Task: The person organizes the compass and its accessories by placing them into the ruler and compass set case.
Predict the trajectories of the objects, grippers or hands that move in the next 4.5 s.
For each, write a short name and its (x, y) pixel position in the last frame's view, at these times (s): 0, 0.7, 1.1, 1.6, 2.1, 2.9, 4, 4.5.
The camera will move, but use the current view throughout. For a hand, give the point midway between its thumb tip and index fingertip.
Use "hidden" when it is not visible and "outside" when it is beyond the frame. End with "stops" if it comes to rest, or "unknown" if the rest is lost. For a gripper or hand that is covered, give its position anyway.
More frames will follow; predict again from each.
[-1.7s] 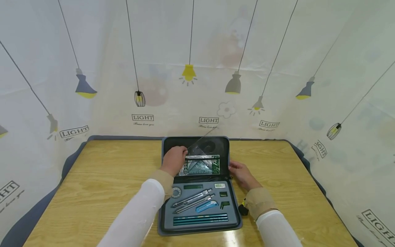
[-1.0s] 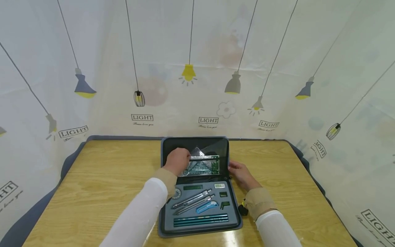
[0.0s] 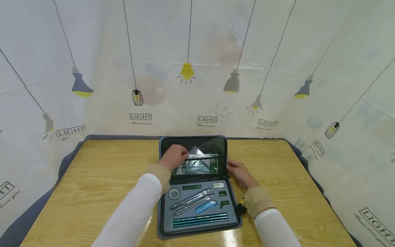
left hand: (190, 154) (187, 159) (189, 159) (195, 154) (199, 153) (192, 153) (163, 155) (163, 155)

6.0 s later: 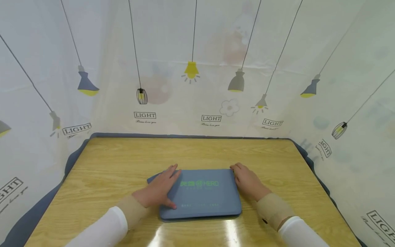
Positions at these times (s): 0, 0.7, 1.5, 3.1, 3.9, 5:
blue zippered compass set case: (200, 193) (201, 192) (201, 193) (212, 195) (207, 186) (212, 182)
left hand: (181, 185) (185, 188) (185, 188) (196, 207) (195, 187) (184, 178)
right hand: (231, 169) (231, 168) (243, 207) unknown

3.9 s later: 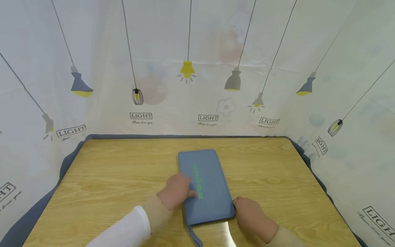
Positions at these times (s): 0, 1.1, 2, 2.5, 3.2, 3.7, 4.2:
left hand: (193, 187) (182, 178) (177, 183) (177, 186) (182, 210) (177, 171) (179, 195)
right hand: (236, 204) (243, 174) (246, 183) (242, 207) (243, 181) (228, 193) (223, 186)

